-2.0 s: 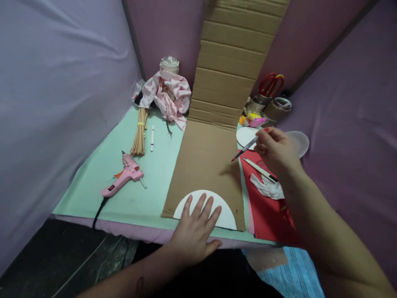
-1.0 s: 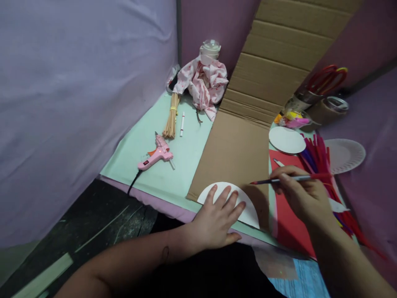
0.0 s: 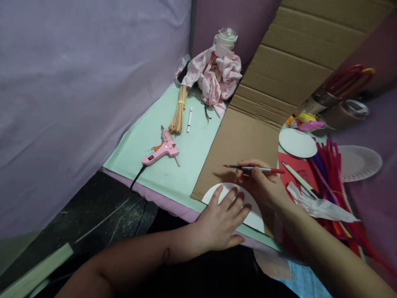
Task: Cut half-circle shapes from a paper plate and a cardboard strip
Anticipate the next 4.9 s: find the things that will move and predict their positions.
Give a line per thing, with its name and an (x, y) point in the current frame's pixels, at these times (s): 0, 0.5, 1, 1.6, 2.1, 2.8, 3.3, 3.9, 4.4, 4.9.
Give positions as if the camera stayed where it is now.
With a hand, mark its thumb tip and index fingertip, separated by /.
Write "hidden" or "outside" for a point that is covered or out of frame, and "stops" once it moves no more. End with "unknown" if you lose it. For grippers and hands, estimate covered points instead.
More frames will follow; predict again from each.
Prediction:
red and silver pen: (254, 169) (263, 179) (216, 177) (214, 179) (213, 179) (215, 178) (221, 175) (235, 169) (249, 172) (262, 178)
right hand: (252, 168)/(241, 166) (257, 176)/(249, 176) (209, 183)/(210, 186) (208, 185)/(209, 188) (208, 185)/(208, 188) (211, 185)/(210, 187) (215, 181)/(216, 182) (228, 172)/(230, 174) (241, 175)/(241, 176) (253, 178)/(252, 181)

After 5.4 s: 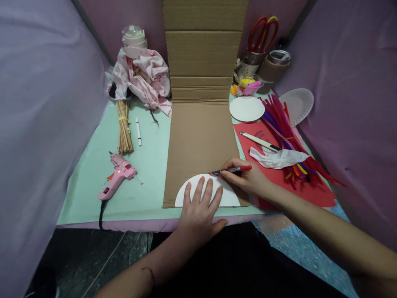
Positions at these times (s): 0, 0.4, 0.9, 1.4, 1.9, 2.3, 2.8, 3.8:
red and silver pen: (230, 170) (243, 180) (254, 194) (260, 206) (260, 207) (262, 210) (265, 219) (269, 231)
right hand: (222, 172)/(222, 173) (233, 181)/(232, 180) (243, 194)/(241, 191) (250, 203)/(247, 199) (250, 203)/(247, 199) (251, 205)/(249, 202) (255, 212)/(252, 210) (258, 222)/(255, 221)

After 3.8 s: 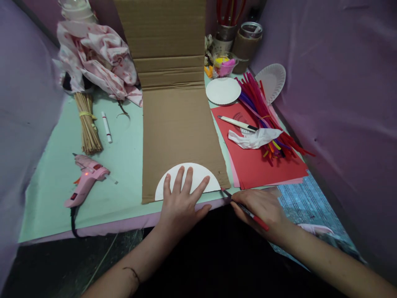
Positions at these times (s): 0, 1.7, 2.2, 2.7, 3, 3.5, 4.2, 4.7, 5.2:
white half paper plate: (187, 180) hidden hidden (105, 185) (104, 152) (163, 134) (188, 128) (185, 134) (199, 120)
red and silver pen: (244, 209) (238, 189) (238, 189) (241, 185) (243, 180) (224, 130) (226, 121) (221, 124) (238, 122)
right hand: (235, 202)/(232, 202) (229, 189)/(222, 182) (229, 189)/(222, 183) (229, 184)/(223, 176) (230, 181)/(225, 173) (212, 133)/(209, 126) (208, 125)/(215, 122) (203, 128)/(210, 125) (219, 121)/(226, 116)

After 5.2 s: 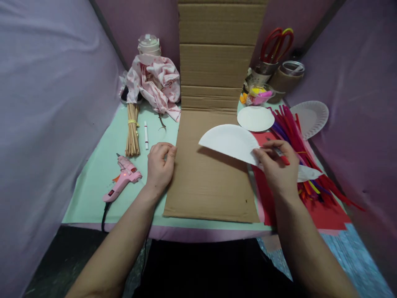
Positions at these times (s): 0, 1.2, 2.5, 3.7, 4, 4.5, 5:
white half paper plate: (231, 143) (262, 144) stops
red and silver pen: (277, 156) (262, 189) (275, 191) (274, 190) (273, 189) (285, 165) (260, 140)
long brown cardboard strip: (209, 114) (209, 114) (214, 79) (213, 78) (212, 82) (201, 90) (206, 97)
left hand: (175, 147)/(176, 155) (172, 188)/(164, 174) (178, 189)/(180, 173) (177, 189)/(179, 174) (178, 189)/(179, 173) (174, 187)/(174, 169) (173, 189)/(178, 172)
right hand: (255, 150)/(264, 147) (245, 190)/(247, 181) (256, 189)/(262, 183) (255, 189)/(262, 182) (255, 188)/(261, 182) (270, 167)/(270, 154) (267, 139)/(255, 127)

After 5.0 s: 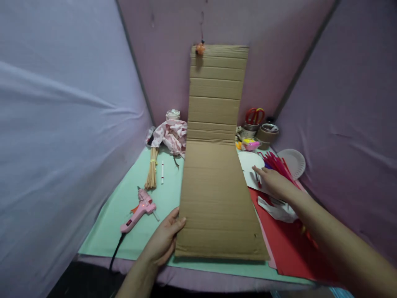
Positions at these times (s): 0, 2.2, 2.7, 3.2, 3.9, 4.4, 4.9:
red and silver pen: (258, 179) hidden hidden hidden hidden hidden (236, 193)
long brown cardboard strip: (212, 146) (213, 155) (215, 163) (215, 163) (218, 165) (215, 165) (210, 156)
large red-handled scissors: (254, 119) (269, 96) (249, 227) outside outside outside hidden
left hand: (188, 216)/(190, 203) (186, 214)/(181, 205) (219, 262)/(225, 238) outside/(250, 276) (247, 278)/(252, 274) (232, 264)/(226, 242) (198, 273)/(199, 251)
right hand: (264, 178)/(252, 168) (271, 91)/(272, 87) (253, 239)/(249, 247) outside/(243, 289) outside outside unknown

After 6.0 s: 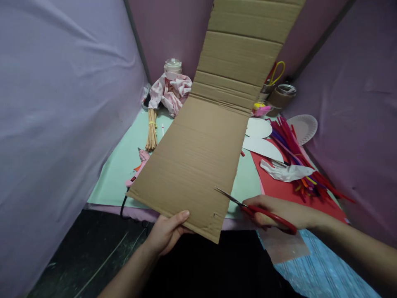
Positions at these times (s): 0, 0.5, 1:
left hand: (190, 211)/(193, 197) (189, 206)/(190, 189) (183, 203)/(185, 188)

